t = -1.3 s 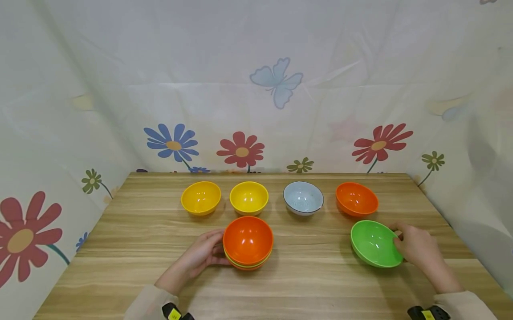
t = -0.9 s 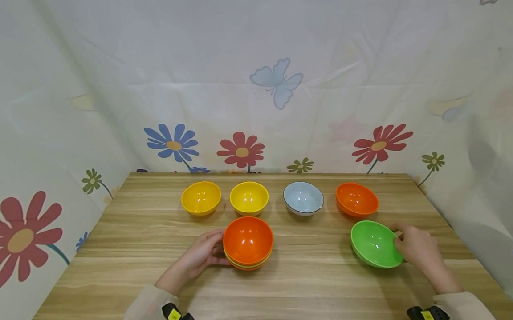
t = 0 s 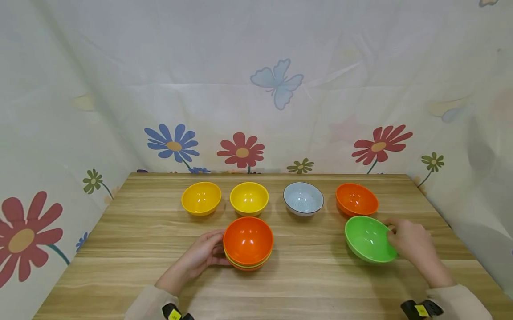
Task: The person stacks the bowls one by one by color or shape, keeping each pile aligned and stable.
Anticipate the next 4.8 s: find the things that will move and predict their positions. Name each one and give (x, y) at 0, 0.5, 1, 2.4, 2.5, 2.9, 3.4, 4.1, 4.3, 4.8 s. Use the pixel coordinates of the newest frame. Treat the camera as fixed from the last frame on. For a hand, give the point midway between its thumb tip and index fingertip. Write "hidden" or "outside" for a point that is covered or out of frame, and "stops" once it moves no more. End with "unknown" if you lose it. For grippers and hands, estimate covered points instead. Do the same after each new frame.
green plastic bowl: (371, 240) (363, 232) (347, 227) (294, 212) (291, 212) (279, 215) (266, 221) (254, 232) (252, 233) (249, 237)
right hand: (389, 226) (380, 218) (361, 212) (307, 193) (305, 192) (291, 194) (280, 199) (270, 208) (268, 209) (266, 213)

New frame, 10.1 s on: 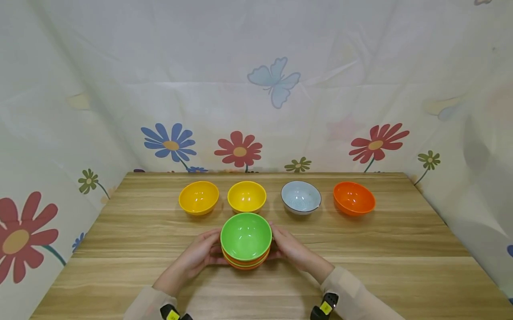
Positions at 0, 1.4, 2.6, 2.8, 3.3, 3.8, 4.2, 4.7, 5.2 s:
left hand: (233, 228) (198, 218) (185, 198) (186, 195) stops

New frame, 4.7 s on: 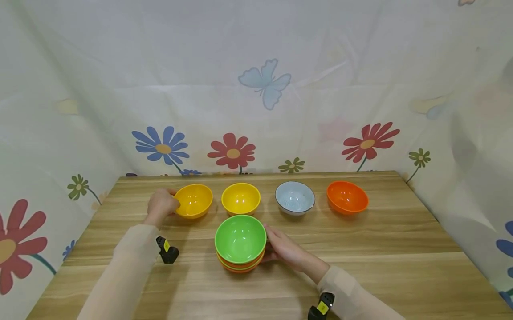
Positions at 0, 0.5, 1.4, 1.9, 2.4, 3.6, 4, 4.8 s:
golden yellow plastic bowl: (193, 201) (193, 201) (190, 202) (190, 204) (193, 205) (213, 211) (225, 216) (238, 231)
left hand: (183, 198) (182, 198) (180, 195) (181, 193) (186, 192) (209, 191) (222, 196) (236, 210)

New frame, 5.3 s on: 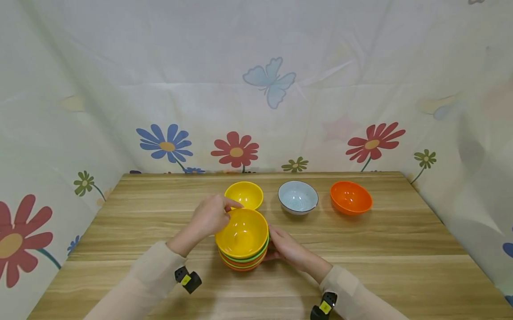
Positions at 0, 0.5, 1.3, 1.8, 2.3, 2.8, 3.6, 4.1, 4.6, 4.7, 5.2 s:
left hand: (239, 212) (240, 213) (240, 213) (240, 214) (240, 214) (240, 215) (239, 207) (235, 199) (229, 191) stops

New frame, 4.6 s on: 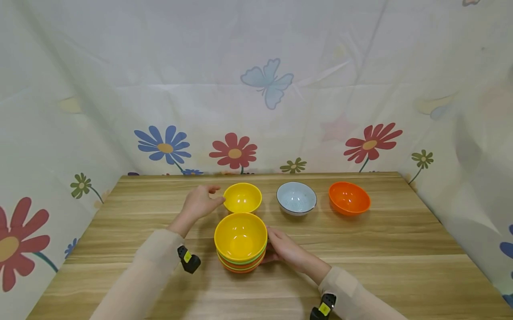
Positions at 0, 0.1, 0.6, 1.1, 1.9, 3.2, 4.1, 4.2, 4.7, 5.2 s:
yellow plastic bowl: (242, 199) (242, 199) (242, 199) (242, 199) (243, 199) (243, 199) (230, 197) (229, 196) (216, 195) (213, 195)
left hand: (228, 192) (227, 192) (227, 189) (231, 191) (234, 195) (234, 195) (222, 189) (220, 188) (207, 185) (205, 181)

